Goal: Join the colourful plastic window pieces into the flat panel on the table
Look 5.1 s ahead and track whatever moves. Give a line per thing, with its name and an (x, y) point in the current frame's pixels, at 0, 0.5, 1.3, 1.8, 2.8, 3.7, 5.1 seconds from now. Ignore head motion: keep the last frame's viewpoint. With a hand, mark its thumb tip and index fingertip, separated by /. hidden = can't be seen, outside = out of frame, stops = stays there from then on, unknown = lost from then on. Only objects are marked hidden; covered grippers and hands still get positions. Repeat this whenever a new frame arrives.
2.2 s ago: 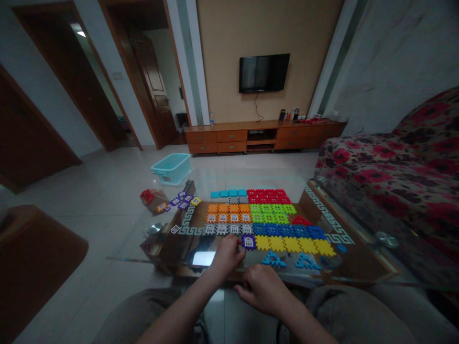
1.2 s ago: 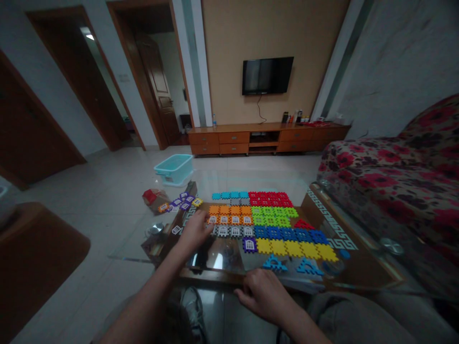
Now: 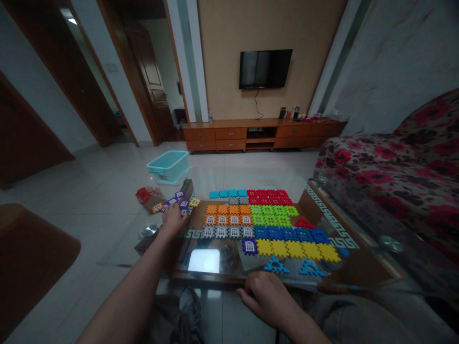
purple square window piece: (184, 204) (184, 204) (179, 202) (216, 217) (245, 256) (249, 261) (258, 251)
purple square window piece: (184, 212) (181, 215) (181, 215) (181, 215) (181, 215) (181, 215) (237, 246)
left hand: (186, 212)/(179, 207) (186, 213)/(181, 205) (183, 203)/(180, 196) (217, 223)/(218, 209) (240, 257)/(247, 234) (183, 217)/(180, 205) (243, 243)/(234, 235)
right hand: (243, 290)/(249, 300) (243, 289)/(249, 299) (243, 289)/(249, 298) (244, 273)/(240, 268) (250, 257)/(246, 248) (249, 257)/(250, 257) (259, 249)/(263, 234)

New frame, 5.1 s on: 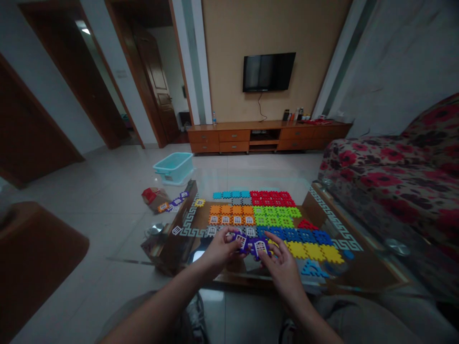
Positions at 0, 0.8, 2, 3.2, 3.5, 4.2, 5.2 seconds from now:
purple square window piece: (260, 248) (262, 246) (262, 245) (255, 249) (254, 255) stops
purple square window piece: (240, 242) (245, 244) (253, 247) (251, 250) (250, 255) stops
left hand: (246, 241)/(238, 233) (250, 247)/(244, 235) (255, 258)/(258, 241) (252, 253)/(251, 240) (253, 259)/(253, 244) (253, 260)/(252, 244) (250, 258)/(256, 246)
right hand: (262, 248)/(266, 234) (263, 245)/(268, 234) (264, 245)/(265, 237) (256, 255)/(255, 236) (254, 268)/(252, 239) (255, 266)/(253, 241) (258, 269)/(256, 244)

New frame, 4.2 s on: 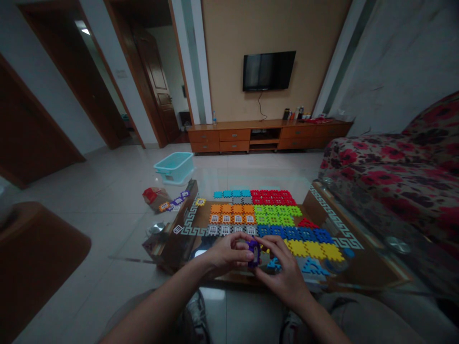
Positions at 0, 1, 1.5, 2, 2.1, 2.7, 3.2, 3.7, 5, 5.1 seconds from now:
purple square window piece: (255, 252) (254, 255) (255, 252) (259, 246) (258, 246) (257, 247) (256, 249) (255, 253) (237, 244) (237, 244)
purple square window piece: (252, 252) (252, 254) (253, 252) (257, 247) (257, 247) (255, 248) (255, 249) (254, 251) (237, 246) (237, 246)
left hand: (253, 258)/(252, 242) (250, 256)/(256, 244) (249, 251)/(253, 239) (250, 258)/(251, 245) (250, 258)/(251, 245) (249, 255)/(251, 247) (248, 258)/(251, 251) (247, 262)/(249, 257) (230, 252)/(230, 251) (230, 252)/(230, 251)
right hand: (256, 264)/(254, 239) (259, 267)/(256, 243) (264, 263)/(260, 242) (268, 255)/(267, 239) (266, 255)/(265, 240) (264, 256)/(264, 242) (264, 258)/(263, 242) (264, 261)/(260, 245) (260, 263)/(260, 248) (260, 262)/(260, 248)

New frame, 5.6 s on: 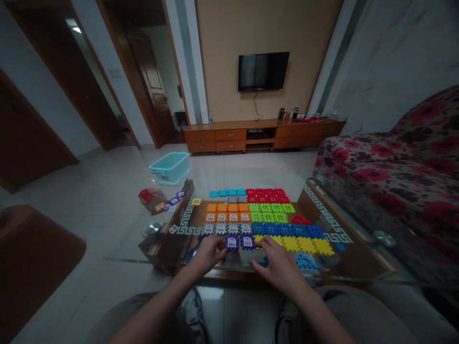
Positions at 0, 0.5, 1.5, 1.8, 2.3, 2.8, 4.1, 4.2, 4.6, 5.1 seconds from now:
left hand: (225, 250)/(227, 249) (225, 250)/(225, 249) (225, 251)/(225, 247) (226, 250)/(226, 248) (227, 251)/(227, 248) (227, 251)/(228, 249) (228, 251)/(228, 246) (227, 251)/(228, 246) (227, 251)/(227, 247) (215, 228)/(213, 226)

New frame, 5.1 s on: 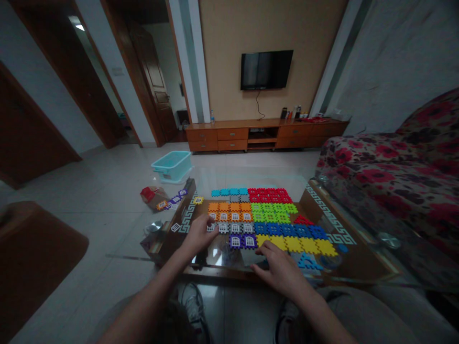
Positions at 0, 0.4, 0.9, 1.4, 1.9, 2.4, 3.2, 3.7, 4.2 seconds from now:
purple square window piece: (176, 199) (176, 199) (176, 197) (180, 203) (181, 201) (185, 204) (188, 197) (236, 234) (247, 246)
purple square window piece: (169, 204) (169, 204) hidden hidden hidden hidden (184, 199) (233, 233) (241, 244)
left hand: (217, 227)/(215, 225) (188, 209)/(185, 203) (184, 207)/(180, 202) (181, 208)/(177, 206) (183, 203)/(178, 198) (185, 211)/(180, 202) (190, 203)/(184, 196) (233, 246)/(235, 229) (246, 266)/(247, 241)
right hand: (256, 264)/(256, 256) (252, 267)/(250, 261) (252, 265)/(250, 262) (252, 265)/(251, 262) (252, 265)/(251, 262) (253, 265)/(252, 264) (252, 266)/(250, 264) (249, 245)/(246, 240) (250, 246)/(251, 252)

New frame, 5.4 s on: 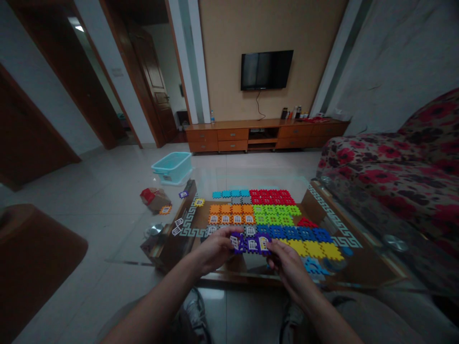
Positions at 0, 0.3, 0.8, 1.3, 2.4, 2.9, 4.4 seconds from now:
purple square window piece: (264, 244) (264, 244) (263, 242) (260, 245) (256, 245) (255, 249) (254, 251)
purple square window piece: (237, 242) (241, 243) (240, 242) (242, 241) (250, 247) stops
left hand: (234, 249)/(242, 231) (242, 247)/(243, 231) (245, 242)/(238, 232) (247, 243)/(242, 235) (252, 259)/(256, 243) (251, 259)/(254, 246) (252, 256)/(252, 246)
right hand: (266, 242)/(267, 248) (266, 241)/(267, 248) (266, 241)/(267, 245) (262, 244)/(261, 246) (258, 248)/(255, 239) stops

